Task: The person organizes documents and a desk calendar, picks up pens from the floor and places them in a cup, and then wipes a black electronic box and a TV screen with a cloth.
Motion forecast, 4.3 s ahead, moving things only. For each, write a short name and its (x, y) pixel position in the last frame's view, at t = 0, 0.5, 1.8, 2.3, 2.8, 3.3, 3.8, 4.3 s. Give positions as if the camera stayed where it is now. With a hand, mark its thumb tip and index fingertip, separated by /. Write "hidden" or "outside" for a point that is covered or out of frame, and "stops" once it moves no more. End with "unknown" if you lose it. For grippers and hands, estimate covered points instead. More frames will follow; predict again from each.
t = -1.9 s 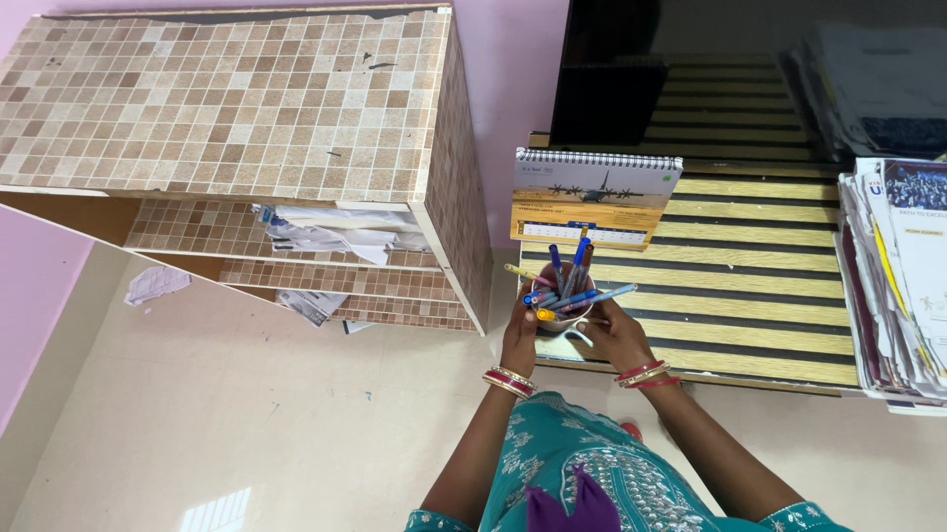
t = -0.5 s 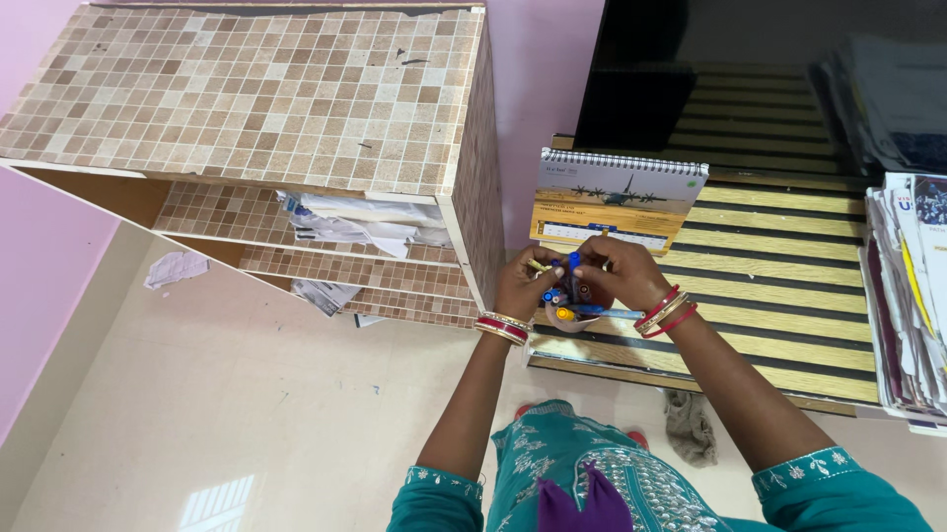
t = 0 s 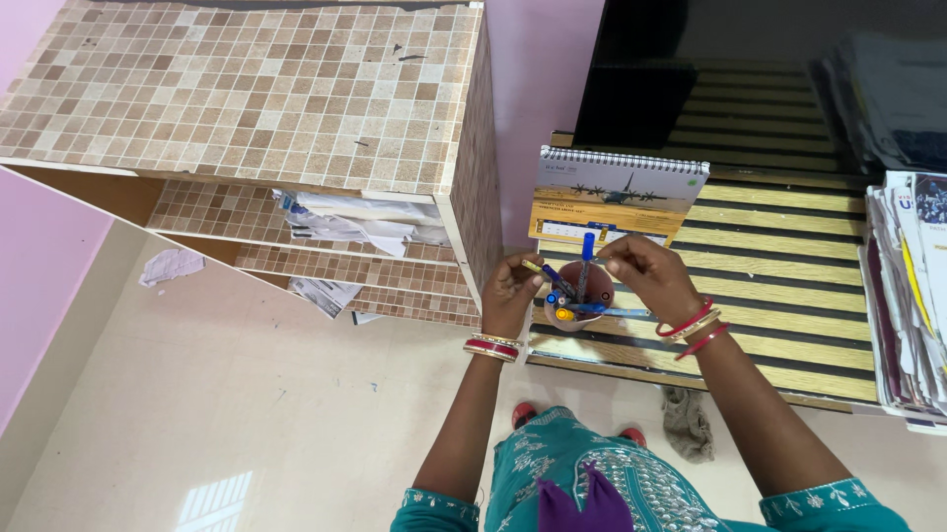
light blue pen: (620, 312) (620, 312) (611, 294) (616, 290) (616, 287) (626, 284) stops
brown pen: (605, 297) (605, 263) (593, 257) stops
pale yellow pen: (536, 269) (543, 261) (554, 260) stops
left hand: (545, 279)/(536, 258) (543, 262)/(541, 252) (533, 263)/(534, 253) (539, 309)/(540, 296) (535, 285)/(537, 257) (530, 300)/(524, 266) (554, 321)/(548, 288) (558, 330)/(553, 298)
right hand: (606, 265)/(605, 256) (609, 247)/(613, 245) (633, 277)/(643, 259) (594, 332)/(601, 315) (631, 301)/(636, 280) (620, 324)/(628, 300) (592, 335)/(608, 305) (596, 344)/(612, 314)

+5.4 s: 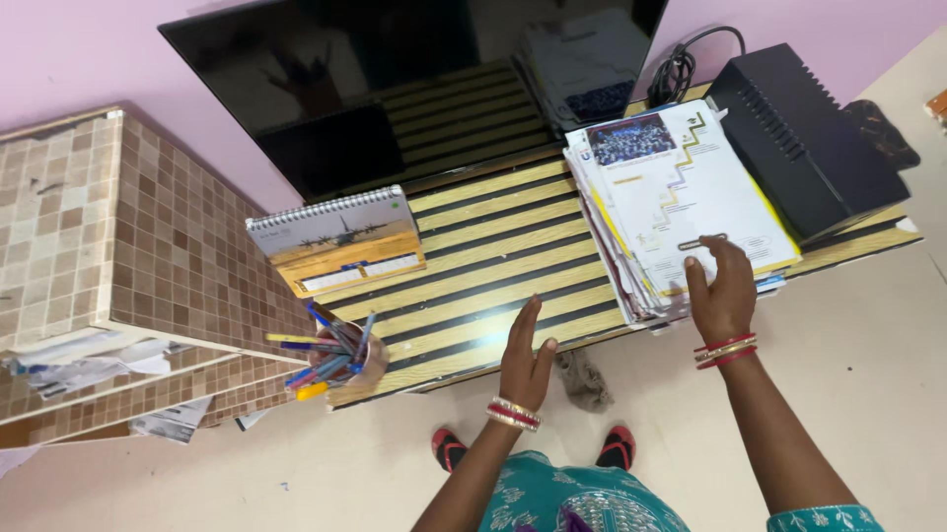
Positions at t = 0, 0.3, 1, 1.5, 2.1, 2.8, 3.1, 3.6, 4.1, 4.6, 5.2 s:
stack of documents: (678, 207) (693, 207) (691, 178) (690, 174) (688, 178) (691, 170) (696, 170) (697, 183) (707, 192) stops
left hand: (551, 340)/(534, 301) (621, 232)/(583, 214) (632, 221)/(584, 207) (629, 203)/(581, 191) (625, 191)/(578, 177) (638, 233)/(591, 216) (644, 258)/(600, 240) (650, 270)/(605, 254) (635, 270)/(604, 254) (640, 285)/(610, 267) (634, 286)/(610, 266)
right hand: (692, 262)/(705, 243) (694, 232)/(722, 193) (679, 238)/(700, 198) (667, 241)/(681, 195) (668, 240)/(685, 196) (679, 244)/(695, 200) (660, 304)/(660, 248) (667, 315)/(666, 251) (671, 328)/(671, 261) (669, 326)/(667, 261) (662, 318)/(659, 268)

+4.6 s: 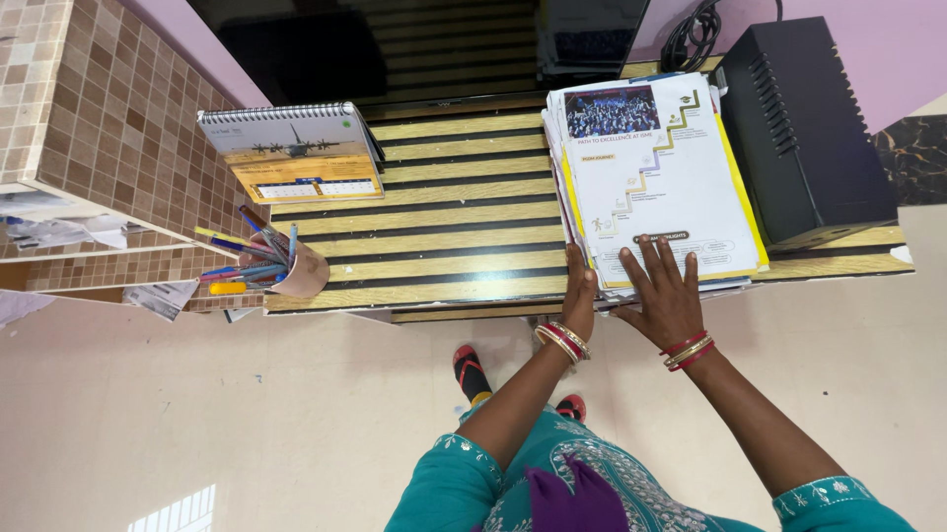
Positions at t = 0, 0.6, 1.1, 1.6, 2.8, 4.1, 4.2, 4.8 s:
stack of documents: (653, 185) (652, 187) (652, 187) (654, 186) (652, 181) (649, 181) (645, 176) (640, 169)
left hand: (586, 268)/(573, 244) (578, 268)/(572, 243) (591, 284)/(571, 248) (614, 318)/(570, 263) (604, 253)/(571, 231) (614, 212)/(573, 184) (617, 207)/(576, 180) (621, 219)/(585, 181)
right hand: (614, 316)/(626, 250) (611, 307)/(616, 255) (618, 300)/(623, 252) (619, 300)/(627, 250) (616, 303)/(616, 262) (657, 246)/(682, 200) (658, 247)/(682, 200) (662, 243)/(691, 202)

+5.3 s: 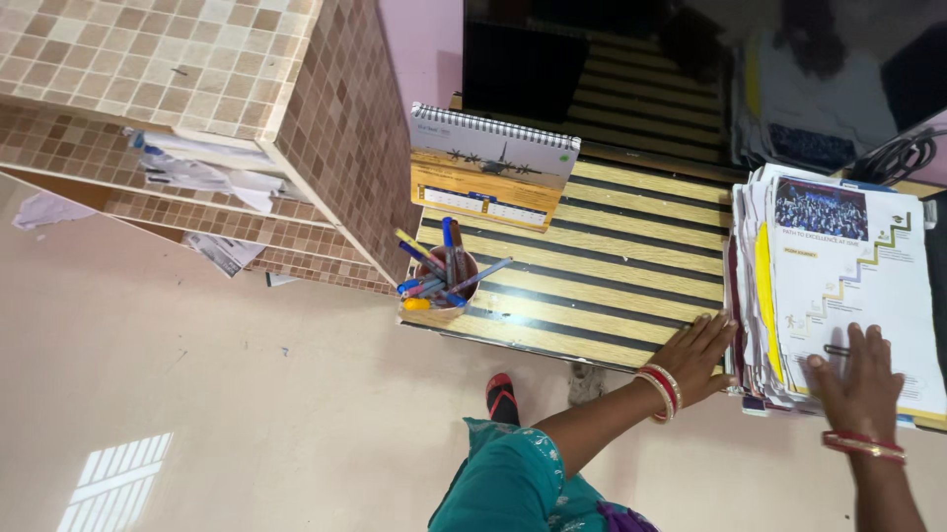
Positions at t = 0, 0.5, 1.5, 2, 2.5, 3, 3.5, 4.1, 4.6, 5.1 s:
pink pen cup: (447, 284) (447, 284) (451, 307) (458, 310) stops
spiral desk calendar with airplane picture: (490, 167) (490, 167) (490, 167) (490, 167) (496, 189) (494, 179) (499, 179) (505, 182) stops
stack of documents: (839, 291) (775, 293) stops
left hand: (737, 378)/(730, 319) (586, 414)/(564, 361) (443, 344)/(427, 277) (398, 248)/(398, 213) (421, 197)/(427, 178) (422, 198)/(422, 176) (421, 194)/(423, 172) (424, 187)/(431, 172) (429, 191)/(433, 174) (428, 199)/(432, 178)
right hand: (806, 360)/(848, 329) (648, 441)/(672, 409) (451, 336)/(495, 303) (544, 318)/(570, 286) (549, 253)/(578, 212) (544, 246)/(574, 202) (548, 242)/(572, 196) (550, 244)/(582, 200) stops

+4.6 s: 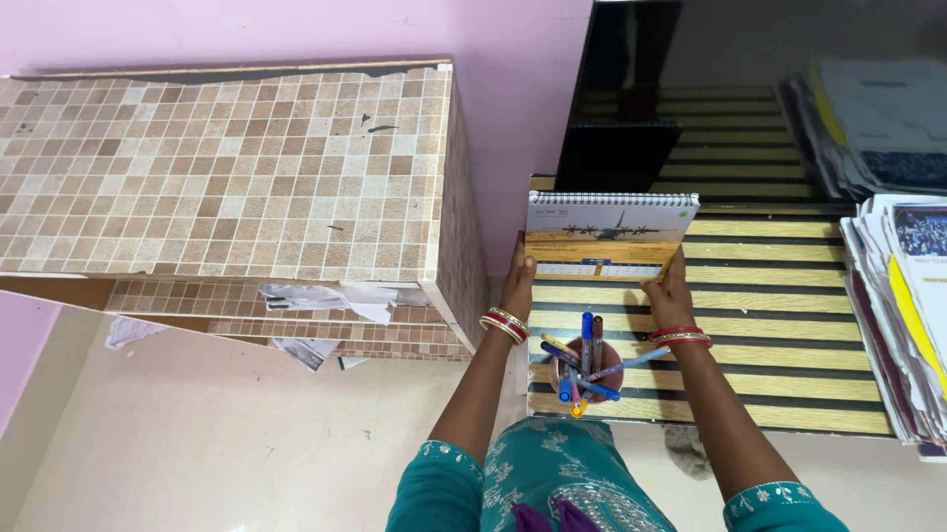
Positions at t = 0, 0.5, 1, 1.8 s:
left hand: (530, 255)/(520, 235) (529, 262)/(518, 238) (529, 333)/(516, 292) (550, 351)/(557, 335)
right hand: (644, 282)/(673, 236) (643, 283)/(670, 237) (649, 351)/(672, 303) (601, 337)/(599, 320)

